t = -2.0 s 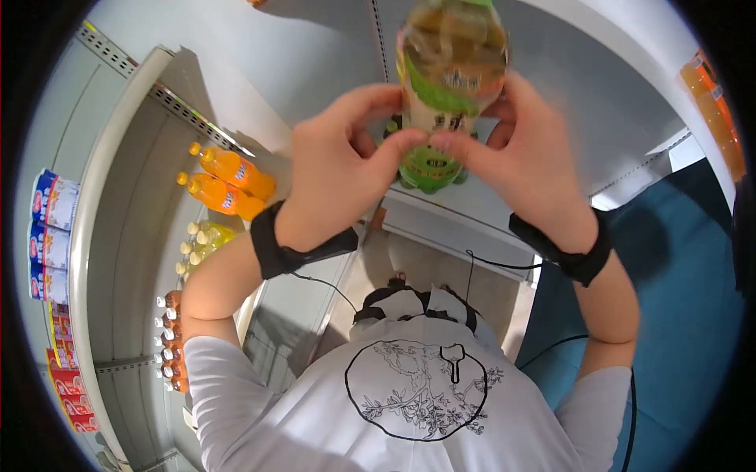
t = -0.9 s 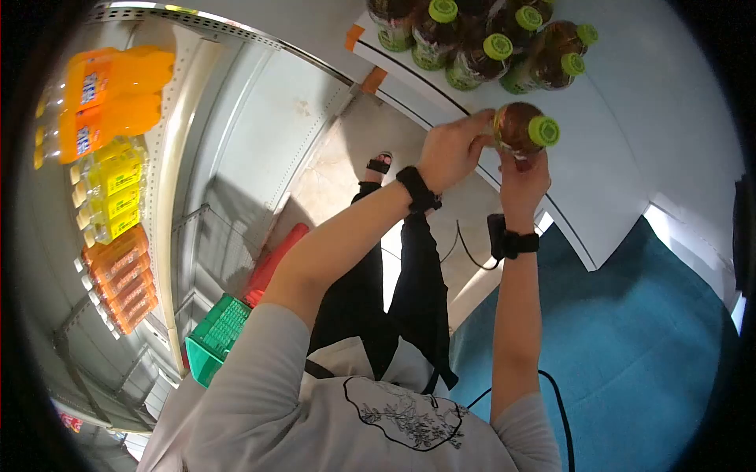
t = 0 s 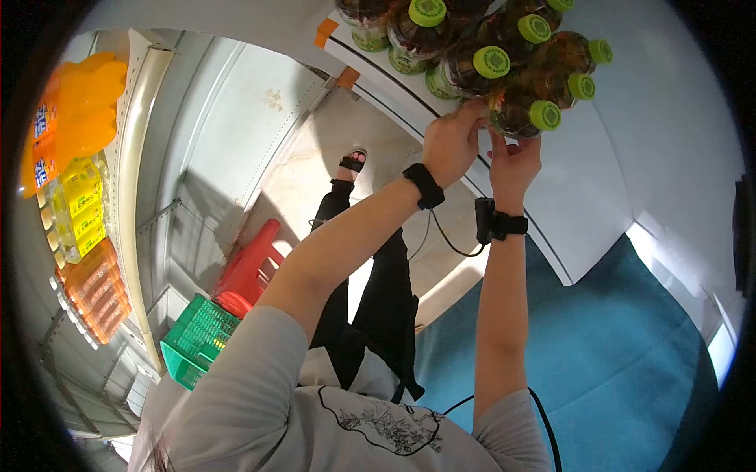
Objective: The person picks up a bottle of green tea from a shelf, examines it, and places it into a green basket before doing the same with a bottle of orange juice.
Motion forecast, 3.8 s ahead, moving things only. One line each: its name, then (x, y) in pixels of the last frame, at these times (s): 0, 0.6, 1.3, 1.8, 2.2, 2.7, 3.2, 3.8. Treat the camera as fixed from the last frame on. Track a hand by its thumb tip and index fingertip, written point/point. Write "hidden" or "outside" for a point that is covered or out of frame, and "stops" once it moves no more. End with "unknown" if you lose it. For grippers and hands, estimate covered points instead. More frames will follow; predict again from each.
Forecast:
left hand: (473, 123)/(483, 101) (459, 165)/(452, 126) unknown
right hand: (493, 127)/(516, 122) (495, 172)/(542, 159) unknown

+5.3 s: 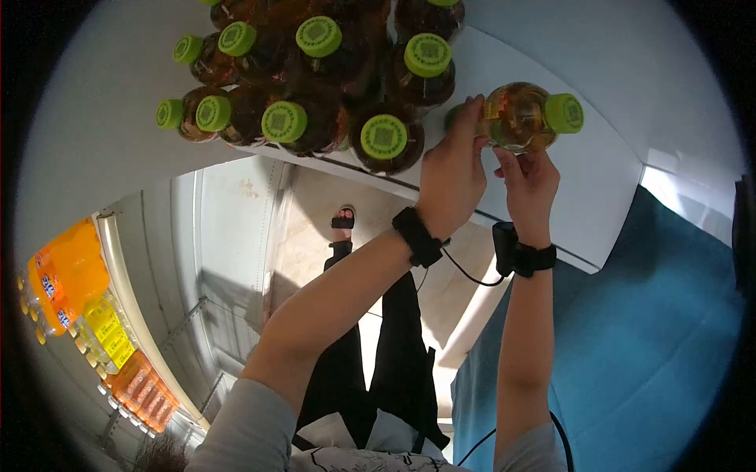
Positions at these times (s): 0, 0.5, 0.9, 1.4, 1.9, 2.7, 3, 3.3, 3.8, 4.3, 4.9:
green tea bottle: (514, 118) (496, 58) (496, 45) (493, 44) (489, 57) stops
left hand: (478, 142)/(479, 100) (468, 93)/(460, 50) (471, 83)/(457, 43) (474, 97)/(457, 59) (488, 142)/(454, 102) unknown
right hand: (499, 148)/(505, 146) (487, 94)/(498, 80) (488, 83)/(499, 72) (484, 82)/(496, 72) (500, 128)/(519, 108) unknown

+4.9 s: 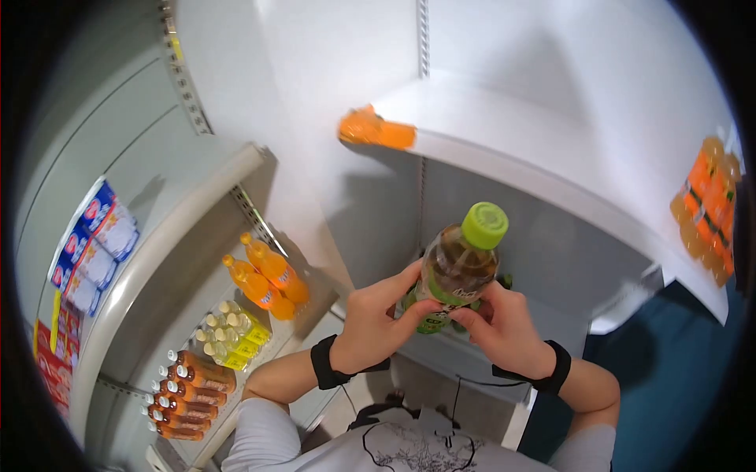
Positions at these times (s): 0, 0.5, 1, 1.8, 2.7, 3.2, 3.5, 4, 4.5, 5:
green tea bottle: (452, 273) (472, 336) (485, 337) (498, 308) stops
left hand: (437, 309)/(426, 259) (460, 353)/(455, 326) (474, 345)/(473, 328) (487, 317)/(487, 304) (467, 350)/(462, 340) (353, 413)/(350, 407) outside outside outside outside
right hand: (456, 315)/(459, 288) (470, 360)/(477, 348) (487, 350)/(488, 338) (498, 321)/(498, 314) (496, 327)/(507, 314) (389, 391)/(390, 383) (304, 454)/(303, 447) outside outside outside

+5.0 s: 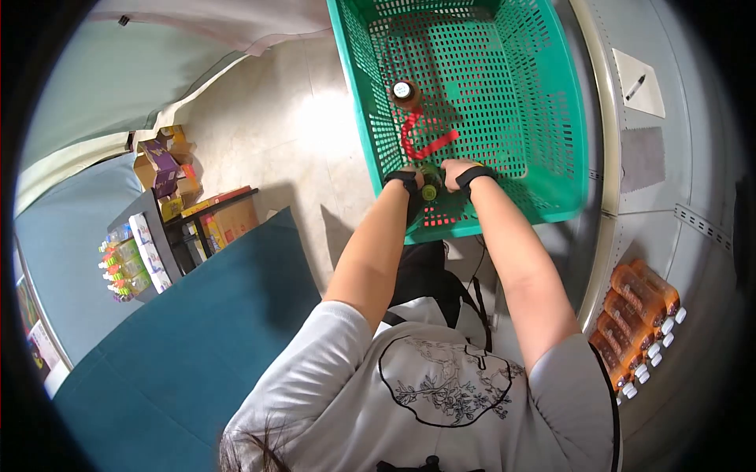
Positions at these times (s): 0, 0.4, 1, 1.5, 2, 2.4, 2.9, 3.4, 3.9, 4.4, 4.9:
green tea bottle: (430, 186) (432, 184) (608, 144) hidden outside (500, 471) (416, 441) (414, 430) (421, 428) stops
left hand: (401, 188)/(400, 186) (420, 187)/(422, 179) (560, 129)/(571, 117) unknown
right hand: (453, 192)/(446, 169) (445, 196)/(436, 171) (636, 155)/(600, 93) unknown

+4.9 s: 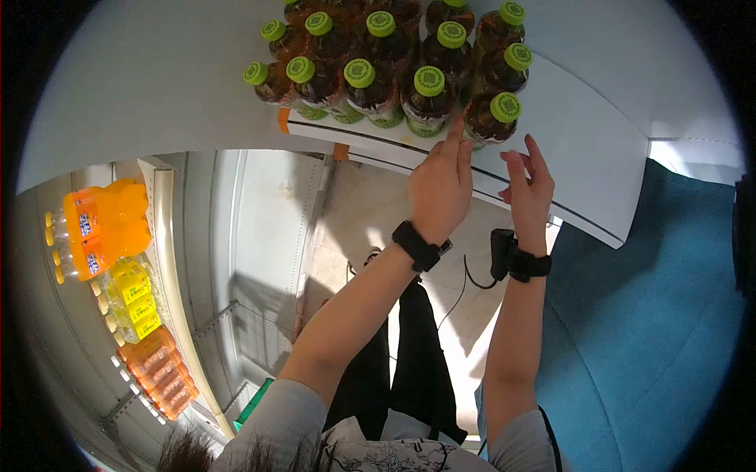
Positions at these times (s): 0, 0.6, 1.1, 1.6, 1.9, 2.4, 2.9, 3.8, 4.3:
left hand: (464, 146)/(453, 123) (282, 257)/(281, 249) (182, 333)/(188, 319) (157, 277)/(172, 267) (138, 211)/(152, 203) (188, 190)/(206, 186) (207, 173)/(241, 188) (241, 201)/(267, 229) (249, 195)/(271, 220)
right hand: (508, 152)/(525, 138) (504, 248)/(518, 229) (450, 310)/(470, 278) (479, 182)/(509, 142) (481, 141)/(529, 100) (424, 138)/(433, 72) (327, 119)/(329, 63) (244, 156)/(229, 73) (303, 121)/(340, 35)

